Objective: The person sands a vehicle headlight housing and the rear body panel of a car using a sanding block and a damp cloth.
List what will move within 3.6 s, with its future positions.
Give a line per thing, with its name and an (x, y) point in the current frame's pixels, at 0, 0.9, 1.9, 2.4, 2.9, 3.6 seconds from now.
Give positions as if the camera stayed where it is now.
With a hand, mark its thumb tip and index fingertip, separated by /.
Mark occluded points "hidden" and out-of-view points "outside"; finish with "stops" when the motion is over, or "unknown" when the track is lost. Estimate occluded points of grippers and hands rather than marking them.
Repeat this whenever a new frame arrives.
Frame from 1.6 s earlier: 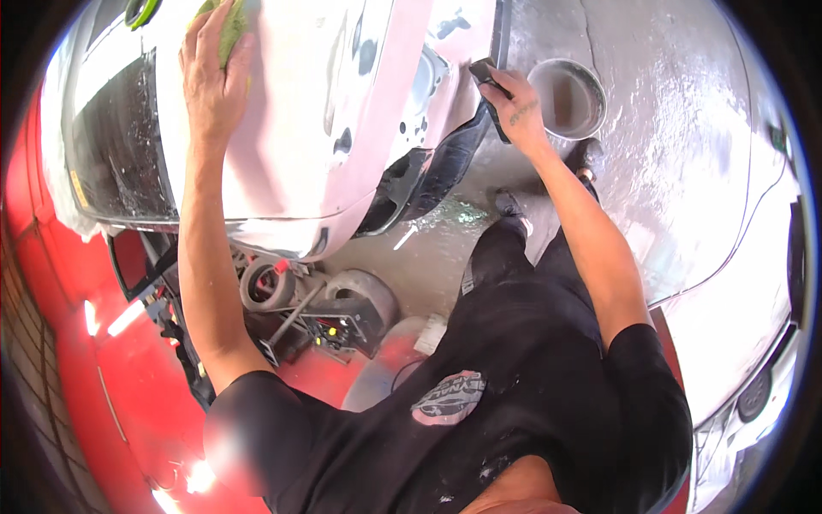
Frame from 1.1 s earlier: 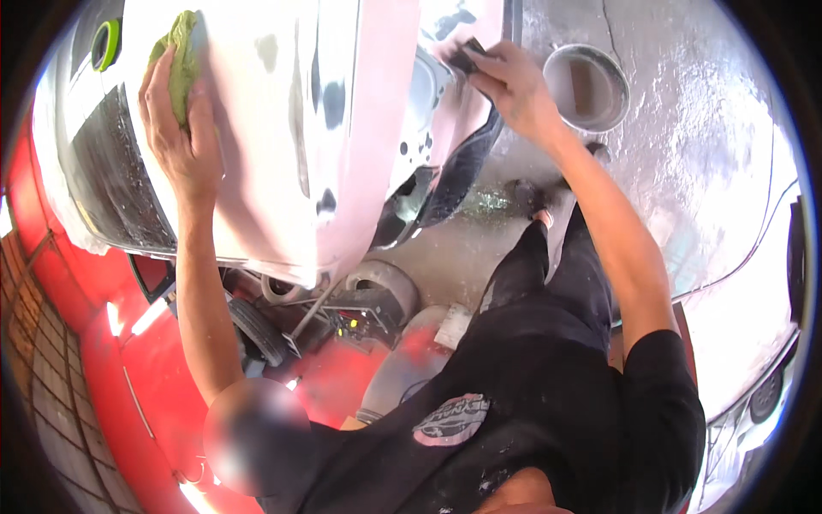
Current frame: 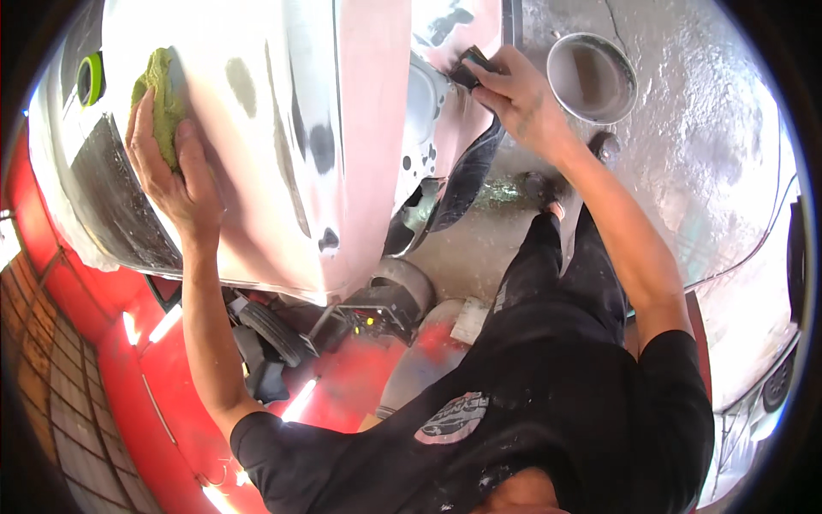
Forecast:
black sanding block: (473, 68) (503, 42) (471, 52) (473, 70) (475, 87) (464, 51)
left hand: (182, 120)/(154, 87) (171, 121)/(144, 91) stops
right hand: (476, 82)/(461, 59) (501, 64)/(494, 39) (466, 83)/(467, 56) (469, 89)/(466, 58) (471, 103)/(466, 71) (472, 87)/(459, 55)

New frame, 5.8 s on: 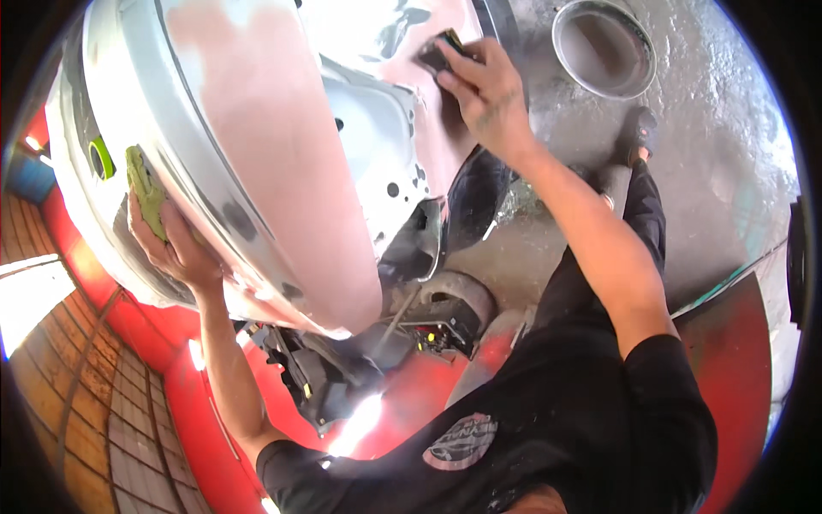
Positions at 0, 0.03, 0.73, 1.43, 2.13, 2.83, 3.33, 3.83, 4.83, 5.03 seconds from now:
black sanding block: (443, 53) (443, 51) (442, 85) (426, 63) (417, 47) (437, 73) (431, 74) (432, 63) (420, 52) (424, 57)
right hand: (447, 74)/(442, 44) (446, 85)/(442, 54) (448, 98)/(423, 67) (446, 94)/(419, 69) (438, 73)/(411, 51) (448, 88)/(421, 66) (441, 94)/(417, 71) (446, 81)/(417, 58) stops

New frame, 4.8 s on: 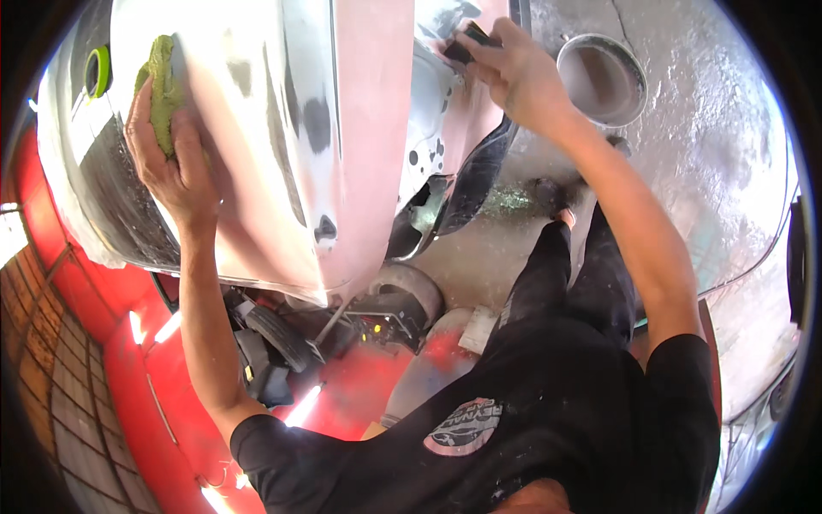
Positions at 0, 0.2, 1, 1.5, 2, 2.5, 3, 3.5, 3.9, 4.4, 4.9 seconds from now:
black sanding block: (467, 44) (471, 49) (463, 49) (457, 47) (452, 48) (440, 31) (463, 46) (473, 64) (470, 31) (472, 55) (472, 32)
left hand: (177, 116)/(153, 82) (177, 119)/(152, 86) (179, 118)/(155, 84) (172, 117)/(149, 84) (173, 119)/(150, 87) (174, 121)/(151, 88) (174, 121)/(149, 89) (175, 123)/(149, 90) (177, 114)/(153, 82) (175, 121)/(152, 94) (172, 121)/(151, 101)
right hand: (481, 75)/(461, 49) (480, 78)/(463, 51) (472, 76)/(457, 51) (463, 70)/(448, 45) (450, 66)/(439, 39) (449, 58)/(432, 27) (481, 71)/(457, 43) (477, 85)/(463, 58) (477, 61)/(462, 33) (480, 73)/(468, 48) (475, 57)/(459, 28)

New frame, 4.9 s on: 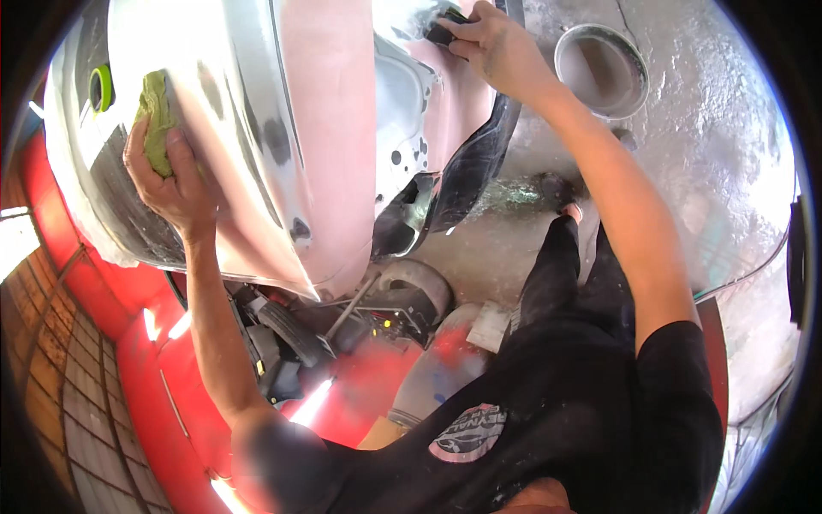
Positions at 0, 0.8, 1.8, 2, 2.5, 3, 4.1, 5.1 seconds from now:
green cloth: (157, 120) (424, 108) (442, 47) (419, 97) (476, 36) (450, 104) (444, 59) (497, 156)
black sanding block: (447, 28) (680, 215) (717, 245) (714, 238) (674, 283) (662, 276) (681, 260) (668, 178)
left hand: (167, 136)/(147, 120) (446, 148)/(446, 119) (461, 92)/(456, 61) (448, 140)/(444, 105) (495, 88)/(491, 69) (499, 127)/(495, 117) (455, 98)/(456, 69) (484, 194)/(500, 171)
right hand: (452, 52)/(434, 25) (688, 193)/(691, 187) (722, 235)/(725, 230) (718, 235)/(723, 227) (671, 289)/(679, 283) (664, 288)/(670, 281) (689, 263)/(692, 256) (673, 175)/(681, 170)

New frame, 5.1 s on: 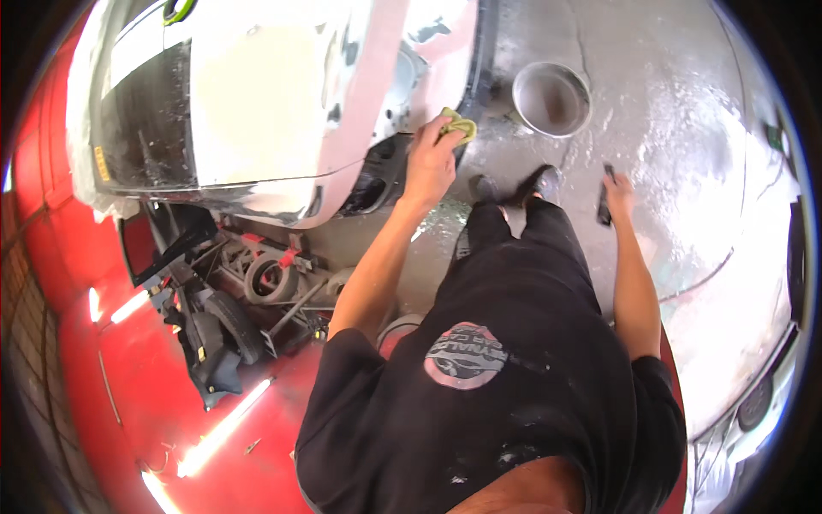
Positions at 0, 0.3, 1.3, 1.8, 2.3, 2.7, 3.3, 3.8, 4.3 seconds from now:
green cloth: (457, 126) (454, 162) (514, 140) (539, 104) (559, 75) (608, 141) (545, 77) (569, 82) (605, 91)
black sanding block: (606, 197) (591, 135) (584, 137) (567, 120) (552, 106) stops
left hand: (444, 154)/(458, 136) (453, 171)/(451, 147) (521, 146)/(504, 116) (525, 81)/(523, 93) (527, 44)/(547, 71) outside/(664, 36) (527, 14)/(542, 29) (497, 34)/(501, 46) outside
right hand: (603, 176)/(611, 175) (579, 113)/(592, 110) (515, 165)/(514, 140) (533, 105)/(530, 100) (567, 103)/(560, 80) (623, 172)/(588, 167) (534, 105)/(540, 105) (519, 92)/(528, 93) (624, 128)/(606, 133)

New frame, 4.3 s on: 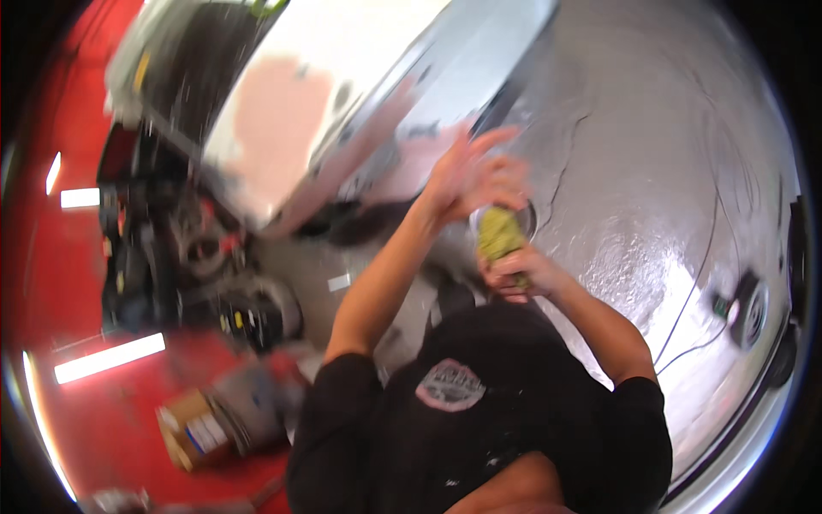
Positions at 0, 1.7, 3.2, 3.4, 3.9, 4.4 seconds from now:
green cloth: (501, 236) (518, 240) (496, 217) (497, 220) (559, 249) (569, 289)
left hand: (459, 128)/(517, 138) (480, 147)/(547, 171) (505, 166)/(504, 178) (501, 173)/(503, 180) (482, 208)/(483, 215) (457, 238)/(435, 207)
right hand: (497, 266)/(489, 265) (505, 269)/(500, 265) (479, 224)/(483, 214) (489, 237)/(490, 229) (543, 265)/(552, 255) (563, 301)/(568, 294)

